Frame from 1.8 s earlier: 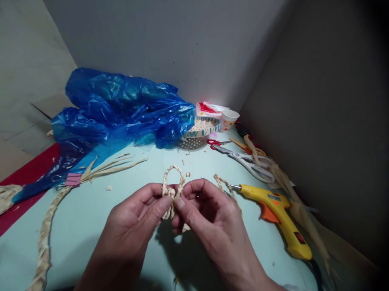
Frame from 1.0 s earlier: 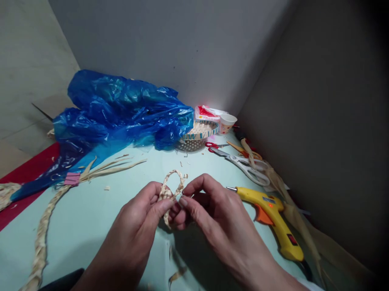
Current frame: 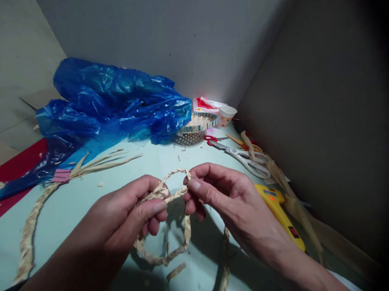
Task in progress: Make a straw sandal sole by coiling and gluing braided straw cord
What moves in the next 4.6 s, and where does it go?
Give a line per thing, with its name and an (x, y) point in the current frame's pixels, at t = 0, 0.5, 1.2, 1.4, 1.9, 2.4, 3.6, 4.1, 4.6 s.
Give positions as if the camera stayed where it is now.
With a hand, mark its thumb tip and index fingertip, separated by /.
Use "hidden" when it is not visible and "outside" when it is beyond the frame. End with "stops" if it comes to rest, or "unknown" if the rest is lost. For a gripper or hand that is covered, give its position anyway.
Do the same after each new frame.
braided straw cord with looped end: (167, 195) (165, 192) (173, 193) (171, 193) (166, 193) (168, 193) (168, 194) (161, 188) (161, 187)
left hand: (168, 193)/(162, 219) (167, 189)/(163, 210) (157, 206)/(169, 191) (163, 202)/(176, 200) (166, 189)/(164, 204) (162, 200)/(172, 203) (173, 196)/(162, 219) (165, 189)/(159, 208) (157, 197)/(161, 193)
right hand: (184, 177)/(186, 190) (183, 184)/(183, 187) (179, 186)/(191, 210) (179, 187)/(185, 208) (184, 192)/(191, 212) (171, 192)/(187, 212) (175, 189)/(186, 220) (203, 168)/(203, 160) (275, 138)/(302, 172)

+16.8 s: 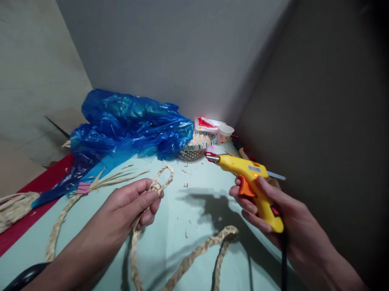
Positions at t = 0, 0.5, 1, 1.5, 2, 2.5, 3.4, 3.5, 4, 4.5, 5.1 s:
braided straw cord with looped end: (156, 188) (164, 199) (182, 221) (185, 223) (187, 223) (189, 223) (192, 225) (193, 225) (194, 229) (194, 233) (191, 236)
yellow hot glue gun: (253, 175) (242, 191) (248, 197) stops
left hand: (168, 191)/(157, 206) (175, 199)/(166, 214) (196, 224)/(180, 251) (195, 220)/(190, 249) (196, 222)/(196, 245) (196, 222)/(192, 247) (204, 230)/(186, 256) (203, 226)/(187, 254) (200, 218)/(196, 243) (204, 229)/(192, 249) (200, 228)/(189, 254)
right hand: (253, 177)/(235, 192) (232, 190)/(237, 214) (198, 242)/(199, 189) (192, 230)/(193, 188) (192, 227)/(194, 194) (196, 221)/(200, 205) (201, 214)/(203, 210) (201, 215)/(204, 213) (203, 212)/(206, 215) (197, 239)/(194, 228) (198, 241)/(195, 240)

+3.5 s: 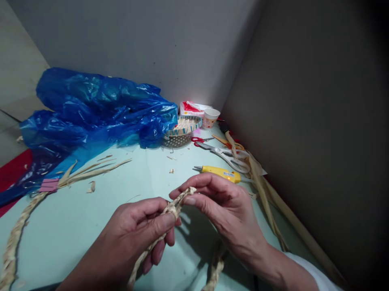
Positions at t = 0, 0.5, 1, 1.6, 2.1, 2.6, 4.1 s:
braided straw cord with looped end: (173, 209) (174, 213) (176, 216) (173, 220) (172, 209) (179, 212) (180, 214)
left hand: (185, 208)/(171, 237) (181, 201)/(179, 225) (186, 211)/(176, 232) (182, 211)/(173, 236) (173, 205)/(168, 223) (179, 209)/(175, 215) unknown
right hand: (180, 197)/(183, 195) (183, 194)/(186, 196) (177, 221)/(176, 211) (179, 224)/(177, 223) (186, 221)/(178, 173) (190, 210)/(190, 206) (189, 222)/(187, 220)

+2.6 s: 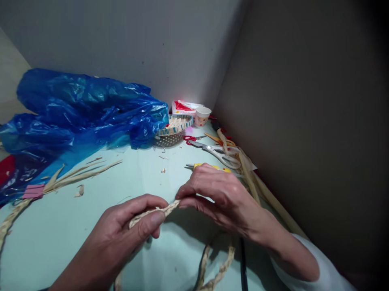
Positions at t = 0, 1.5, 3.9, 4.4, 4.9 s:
braided straw cord with looped end: (167, 209) (166, 212) (165, 215) (164, 212) (148, 212)
right hand: (177, 207)/(178, 203) (174, 218)/(174, 217) (179, 200)/(177, 212) (186, 189)/(201, 216) (177, 202)/(175, 206)

